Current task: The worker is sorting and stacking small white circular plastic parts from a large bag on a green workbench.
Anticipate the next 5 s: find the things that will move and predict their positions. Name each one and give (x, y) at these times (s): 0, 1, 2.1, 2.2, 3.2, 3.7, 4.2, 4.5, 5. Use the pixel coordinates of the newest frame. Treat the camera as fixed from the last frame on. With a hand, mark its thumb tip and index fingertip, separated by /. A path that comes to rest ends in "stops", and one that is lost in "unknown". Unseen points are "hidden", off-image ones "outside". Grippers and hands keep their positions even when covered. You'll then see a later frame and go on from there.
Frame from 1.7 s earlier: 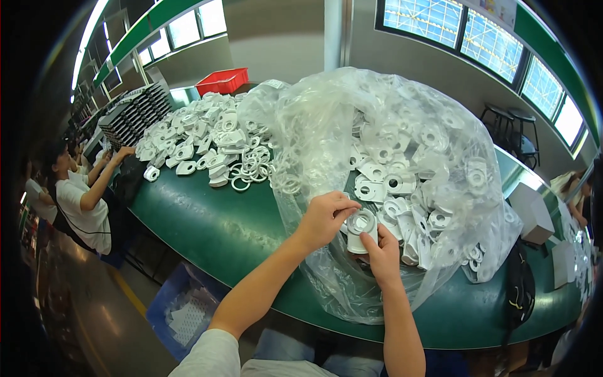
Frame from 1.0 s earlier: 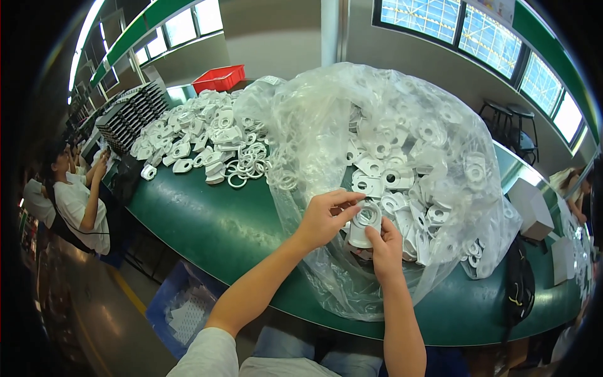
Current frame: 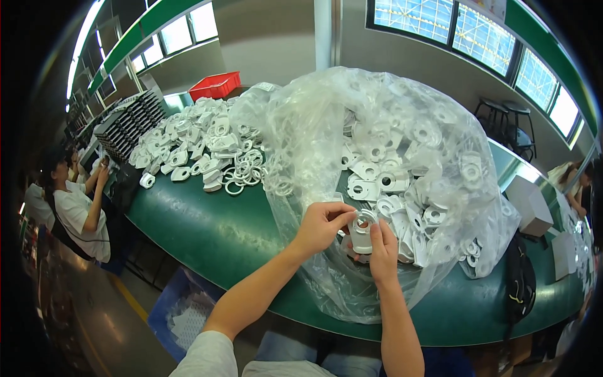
white plastic plate with round hole: (363, 234) (359, 243) (367, 239) (368, 239) (221, 165) hidden hidden hidden hidden
small white round plastic insert: hidden hidden hidden hidden hidden hidden hidden (460, 244) (352, 216)
left hand: (352, 216)/(357, 212) (356, 221)/(358, 217) (359, 224)/(366, 218) (358, 225)/(365, 220) (226, 171)/(223, 153) (354, 197)/(358, 184) (452, 258)/(461, 255) (458, 249)/(461, 244) (347, 214)/(348, 203)
right hand: (374, 223)/(361, 223) (372, 223)/(359, 236) (378, 224)/(367, 231) (378, 223)/(367, 233) (379, 223)/(363, 237) (370, 224)/(361, 228) (358, 223)/(366, 216) (352, 221)/(355, 219) (356, 229)/(356, 221)

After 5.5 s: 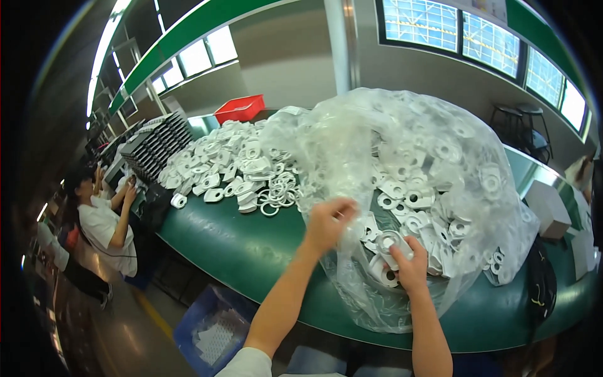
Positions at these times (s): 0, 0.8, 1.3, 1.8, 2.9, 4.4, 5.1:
thin white plastic ring: hidden (275, 182) (363, 213) (385, 235) (389, 234) (386, 233) (389, 241)
left hand: (347, 208)/(348, 203) (273, 185)/(275, 184) (354, 214)/(357, 209) (376, 239)/(380, 232) (373, 251)/(391, 243) (376, 234)/(378, 233) (384, 241)/(389, 233)

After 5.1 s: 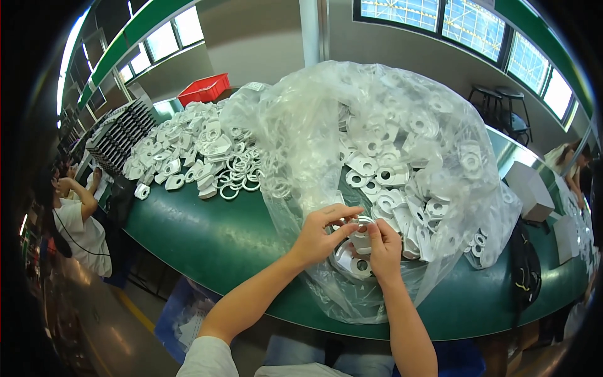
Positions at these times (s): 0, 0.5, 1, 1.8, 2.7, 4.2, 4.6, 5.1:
white plastic plate with round hole: (362, 235) (356, 242) (351, 244) (362, 232) (338, 215) hidden hidden hidden
thin white plastic ring: (360, 222) (357, 225) (354, 230) (363, 224) (335, 208) hidden hidden hidden
white plastic plate with round hole: hidden hidden hidden hidden hidden (377, 213) (358, 213) (361, 216)
left hand: (354, 223)/(359, 214) (354, 226)/(352, 219) (350, 228)/(359, 215) (354, 240)/(363, 209) (330, 211)/(332, 204) (381, 201)/(384, 197) (451, 243)/(457, 244) (458, 246)/(460, 240)
right hand: (371, 222)/(360, 232) (368, 223)/(361, 236) (362, 235)/(357, 228) (361, 240)/(364, 215) (370, 228)/(367, 217) (362, 211)/(366, 200) (358, 213)/(357, 208) (353, 217)/(354, 208)

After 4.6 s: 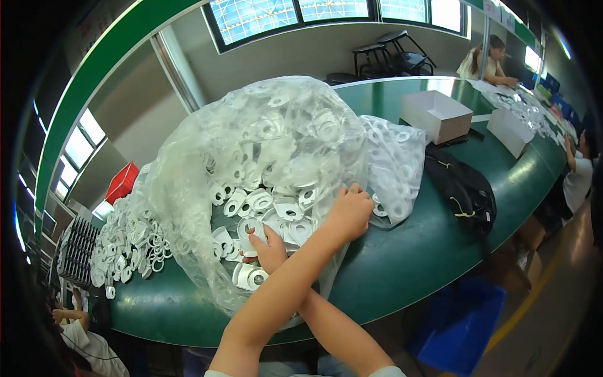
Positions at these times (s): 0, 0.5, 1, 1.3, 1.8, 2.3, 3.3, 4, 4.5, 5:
white plastic plate with round hole: (252, 236) (261, 236) (264, 235) (265, 234) (262, 238) (260, 240) (254, 252) (260, 246) stops
thin white plastic ring: hidden hidden hidden hidden hidden hidden hidden (173, 243) (191, 241) (216, 238)
small white round plastic insert: hidden hidden hidden (244, 233) (258, 230) (256, 234) (247, 247) (254, 241) stops
left hand: (359, 216)/(368, 213) (370, 214)/(371, 207) (377, 225)/(382, 206) (255, 252)/(257, 228) (254, 267)/(256, 241) (253, 262)/(250, 239) (246, 248)/(242, 240) (174, 241)/(171, 238) (150, 250)/(146, 250) (218, 246)/(213, 229)
right hand: (250, 236)/(249, 232) (253, 240)/(253, 232) (264, 236)/(262, 226) (264, 244)/(261, 225) (266, 236)/(265, 222) (268, 235)/(263, 228) (249, 255)/(246, 250) (256, 247)/(254, 244) stops

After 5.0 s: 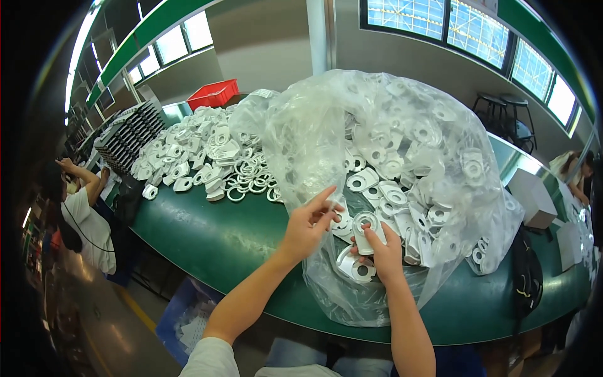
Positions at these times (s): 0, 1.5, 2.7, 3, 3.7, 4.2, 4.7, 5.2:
thin white plastic ring: (334, 205) (359, 222) (360, 224) (359, 225) (363, 223) (361, 226) stops
left hand: (332, 214)/(335, 194) (350, 238)/(365, 232) (346, 244)/(363, 234) (347, 250)/(362, 236) (348, 241)/(361, 230) (346, 226)/(347, 219) (350, 226)/(351, 223) (347, 226)/(351, 223)

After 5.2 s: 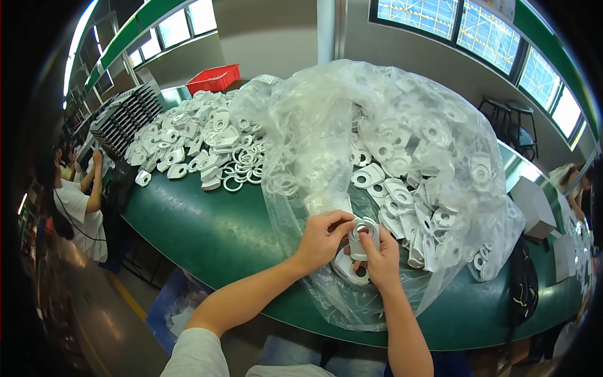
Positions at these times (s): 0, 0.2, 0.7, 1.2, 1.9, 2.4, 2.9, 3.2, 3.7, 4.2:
white plastic plate with round hole: (363, 239) (364, 240) (361, 241) (357, 246) (356, 233) (359, 238) (362, 237) (355, 229) (160, 148) hidden
thin white plastic ring: (364, 229) (365, 229) (363, 228) (357, 233) (356, 229) (359, 228) (361, 229) (353, 220) hidden hidden
left hand: (351, 224)/(355, 222) (351, 226)/(356, 222) (354, 228)/(361, 218) (352, 229)/(355, 225) (353, 240)/(360, 222) (349, 233)/(359, 214) (355, 242)/(363, 214) (332, 229)/(337, 203) (171, 152)/(165, 141) (358, 188)/(358, 181)
right hand: (363, 233)/(357, 229) (363, 233)/(357, 230) (373, 228)/(358, 234) (365, 232)/(357, 242) (367, 238)/(363, 237) (365, 241)/(358, 231) (363, 244)/(363, 227) (367, 238)/(362, 225) (371, 231)/(363, 230) (360, 238)/(353, 233)

